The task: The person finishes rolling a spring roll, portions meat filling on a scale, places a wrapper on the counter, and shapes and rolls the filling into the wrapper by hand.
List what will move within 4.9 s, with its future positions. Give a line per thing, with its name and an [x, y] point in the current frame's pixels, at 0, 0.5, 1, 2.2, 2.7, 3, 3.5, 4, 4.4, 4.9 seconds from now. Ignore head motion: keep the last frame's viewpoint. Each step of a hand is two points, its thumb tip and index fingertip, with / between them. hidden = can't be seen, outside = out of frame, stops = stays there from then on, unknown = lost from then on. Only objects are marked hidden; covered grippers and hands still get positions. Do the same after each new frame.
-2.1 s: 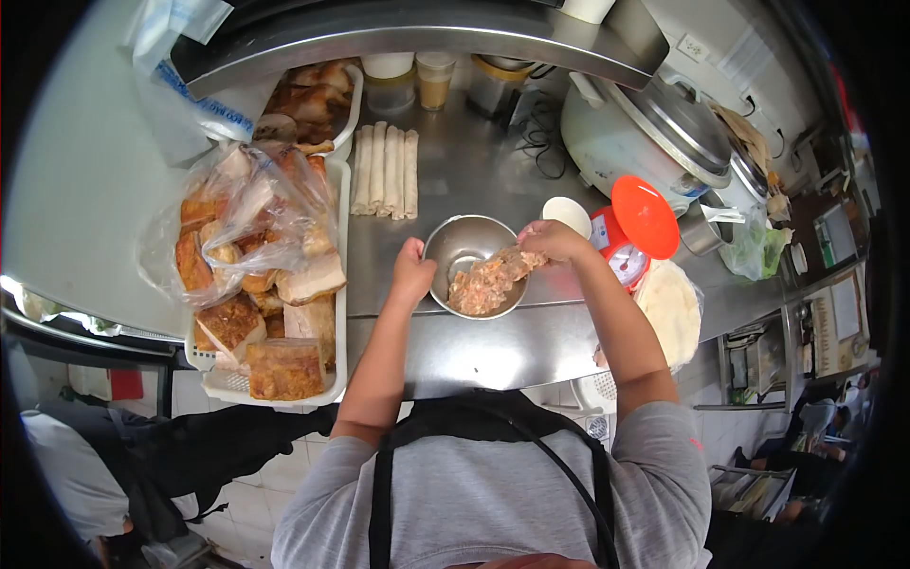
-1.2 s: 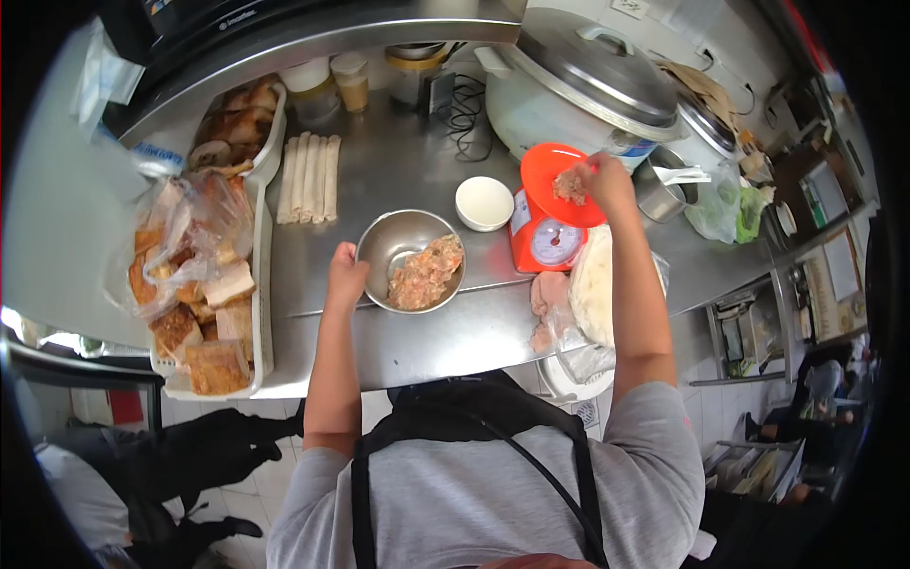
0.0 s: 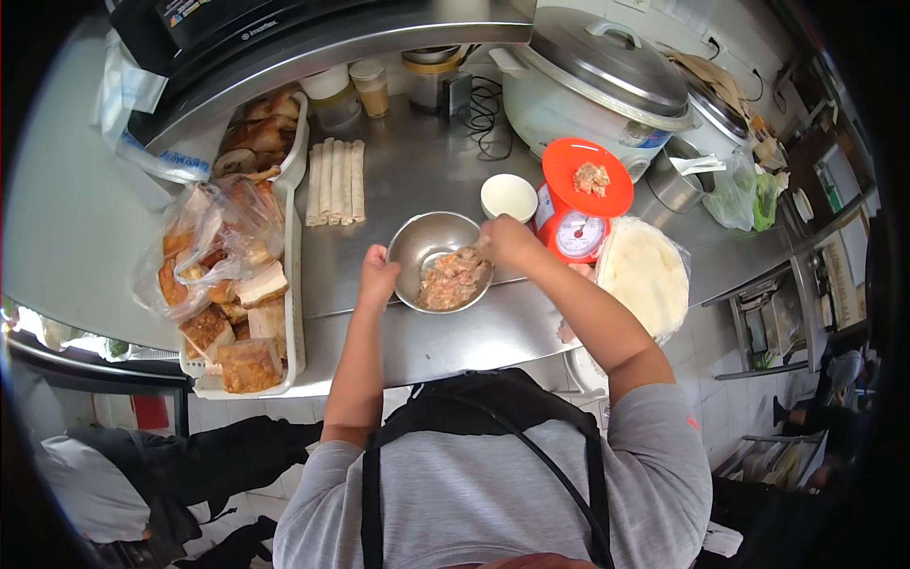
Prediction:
steel bowl of meat filling: [439, 262] [362, 273] [363, 273] [362, 273] [363, 274] [359, 273] [370, 275] [380, 264] stops
left hand: [396, 266]/[389, 256] [326, 293]/[318, 287] [314, 277]/[318, 290] [321, 291]/[318, 306] [321, 291]/[318, 302] [319, 290]/[315, 297] [333, 285]/[326, 277] [329, 267]/[331, 274] [324, 291]/[332, 301] [326, 293]/[339, 305]
right hand: [483, 248]/[484, 241] [581, 152]/[571, 146] [604, 165]/[606, 153] [609, 149]/[605, 143] [617, 133]/[611, 138] [632, 135]/[624, 134] [394, 230]/[391, 227] [474, 250]/[471, 247] [621, 184]/[622, 179] [615, 182]/[611, 183]

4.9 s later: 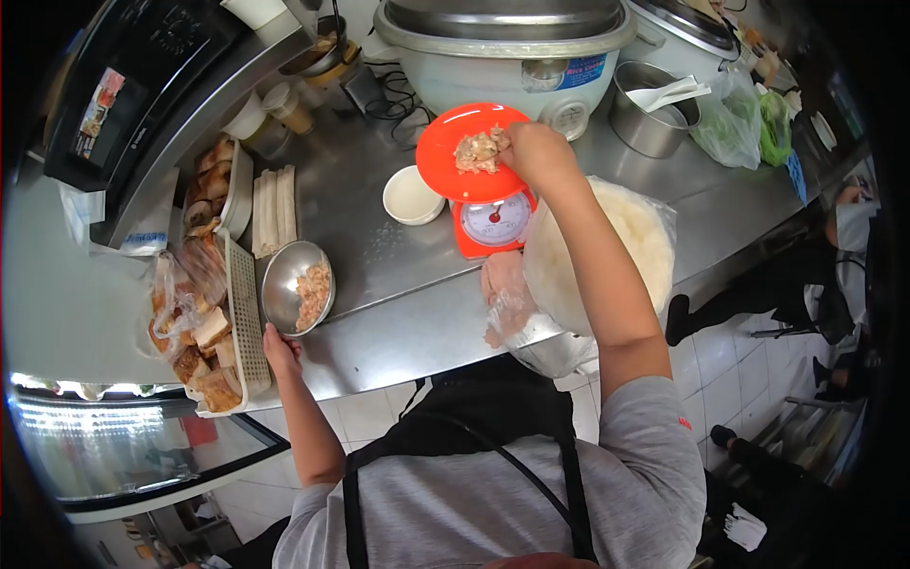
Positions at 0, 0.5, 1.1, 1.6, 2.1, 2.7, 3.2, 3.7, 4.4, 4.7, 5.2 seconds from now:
thin round spring roll wrapper: hidden hidden hidden hidden hidden [609, 270] [613, 264] [608, 258] [525, 355] [349, 284] [371, 326]
left hand: [265, 323]/[279, 331] [266, 318]/[280, 320] [269, 318]/[277, 320] [267, 319]/[266, 319] [283, 343]/[301, 358] [547, 250]/[546, 230] [568, 223]/[565, 223] [546, 221]/[540, 221] [480, 310]/[476, 304] [303, 289]/[303, 279] [332, 359]/[335, 359]
right hand: [515, 147]/[513, 148] [519, 128]/[516, 123] [541, 114]/[538, 126] [248, 268]/[252, 269] [473, 285]/[479, 280] [624, 324]/[624, 312] [642, 295]/[634, 286] [667, 222]/[662, 221] [579, 301]/[577, 289] [398, 261]/[388, 257] [413, 376]/[408, 374]

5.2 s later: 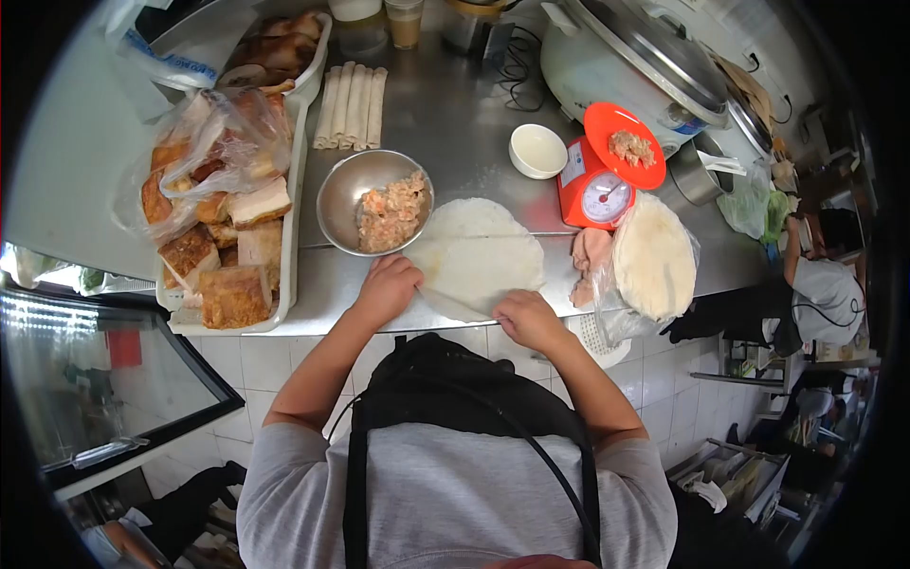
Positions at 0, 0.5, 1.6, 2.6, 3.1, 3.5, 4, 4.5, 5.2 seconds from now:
thin round spring roll wrapper: [473, 257] [466, 265] [460, 262] [462, 253] [463, 265] [499, 161] [469, 256] stops
left hand: [408, 285]/[415, 284] [403, 284]/[409, 281] [420, 310]/[422, 288] [439, 310]/[446, 306] [426, 318]/[432, 315] [433, 200]/[441, 194] [426, 297]/[432, 293] [424, 299]/[430, 291] [422, 295]/[430, 285]
right hand: [503, 319]/[500, 315] [502, 230]/[517, 220] [526, 257]/[540, 260] [525, 244]/[525, 239] [522, 272]/[526, 267] [567, 146]/[568, 153] [533, 270]/[534, 264] [617, 132]/[638, 138] [627, 127]/[638, 131]

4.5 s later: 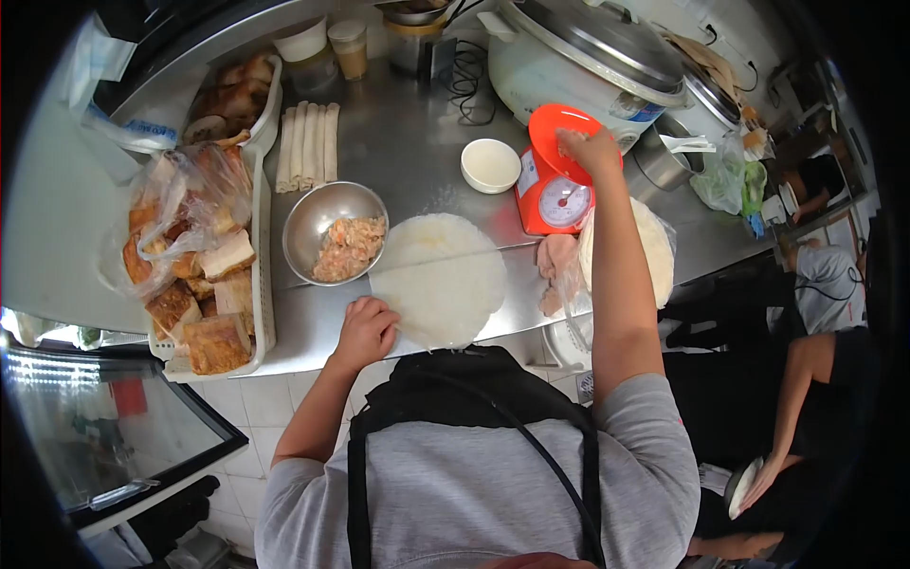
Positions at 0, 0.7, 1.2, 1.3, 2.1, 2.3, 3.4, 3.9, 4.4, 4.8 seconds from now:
portion of meat filling: [572, 144] [576, 149] [556, 151] [557, 156] [427, 288] [433, 276] [439, 277] [434, 276] [448, 279] [441, 278]
left hand: [392, 328]/[396, 320] [388, 325]/[395, 314] [390, 330]/[398, 314] [390, 331]/[398, 314] [423, 312]/[415, 280] [435, 292]/[430, 263] [429, 289]/[431, 264] [427, 288]/[429, 264] [442, 285]/[446, 267] [433, 285]/[436, 269]
right hand: [566, 133]/[590, 135] [574, 127]/[589, 128] [529, 160]/[555, 148] [534, 169]/[554, 149] [427, 281]/[430, 265] [432, 277]/[434, 263] [445, 285]/[446, 268] [435, 285]/[433, 268] [447, 287]/[448, 269] [439, 284]/[444, 269]

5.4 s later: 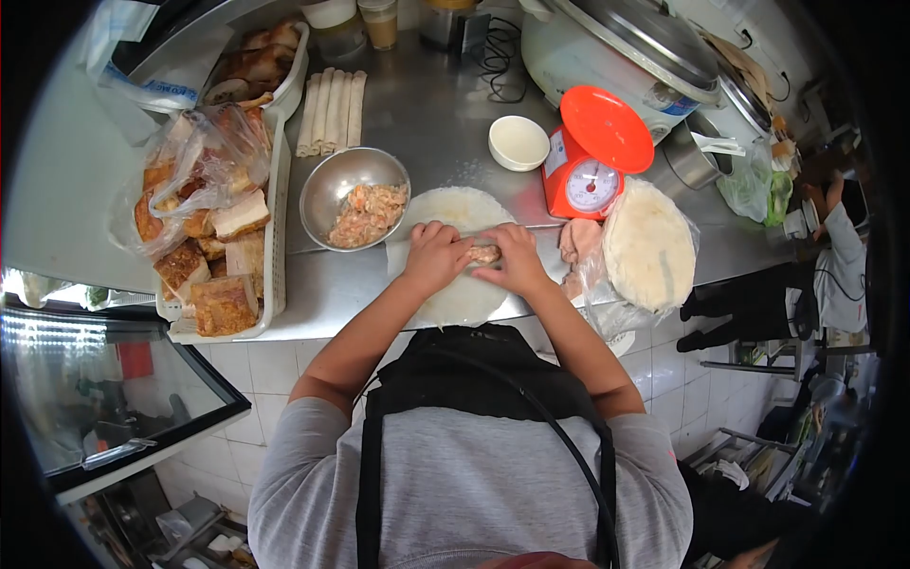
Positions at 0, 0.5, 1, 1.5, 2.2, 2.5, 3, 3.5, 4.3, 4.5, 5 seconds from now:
portion of meat filling: [478, 255] [470, 255] [486, 257] [486, 255] [435, 251] [436, 251] [443, 252] [478, 253] [445, 253] [438, 253] [428, 254]
left hand: [467, 258]/[473, 241] [463, 259]/[467, 247] [478, 261]/[483, 243] [480, 263]/[483, 249] [497, 262]/[501, 248] [494, 262]/[498, 248] [504, 263]/[508, 249] [457, 264]/[458, 246] [435, 259]/[436, 237] [429, 267]/[432, 240] [419, 262]/[420, 238]
right hand: [478, 258]/[484, 244] [472, 262]/[474, 248] [489, 263]/[496, 247] [488, 266]/[490, 247] [504, 265]/[505, 252] [502, 262]/[501, 248] [511, 262]/[513, 249] [507, 268]/[509, 246] [450, 256]/[450, 240] [441, 269]/[439, 244] [432, 257]/[430, 244]

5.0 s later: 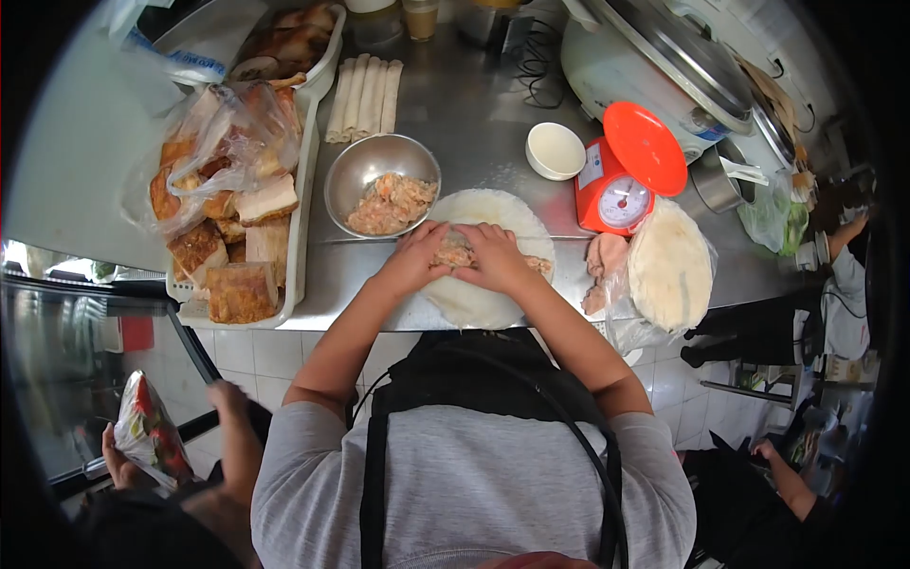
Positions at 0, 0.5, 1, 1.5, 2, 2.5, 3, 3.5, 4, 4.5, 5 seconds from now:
portion of meat filling: [458, 256] [452, 251] [512, 261] [450, 257] [493, 259] [457, 257] [474, 256] [478, 258] [482, 257] [482, 258] [491, 258]
left hand: [447, 263]/[451, 239] [436, 270]/[442, 232] [434, 268]/[439, 247] [420, 265]/[417, 239] [411, 274]/[414, 253] [424, 269]/[421, 246] [423, 270]/[420, 246] [431, 294]/[427, 263] [467, 339]/[476, 308] stops
right hand: [462, 259]/[461, 246] [455, 265]/[456, 240] [444, 266]/[443, 254] [444, 271]/[446, 242] [427, 267]/[427, 247] [459, 265]/[460, 254] [487, 267]/[487, 255] [506, 274]/[509, 254] [522, 268]/[521, 255] [499, 266]/[499, 260] [538, 272]/[540, 254]

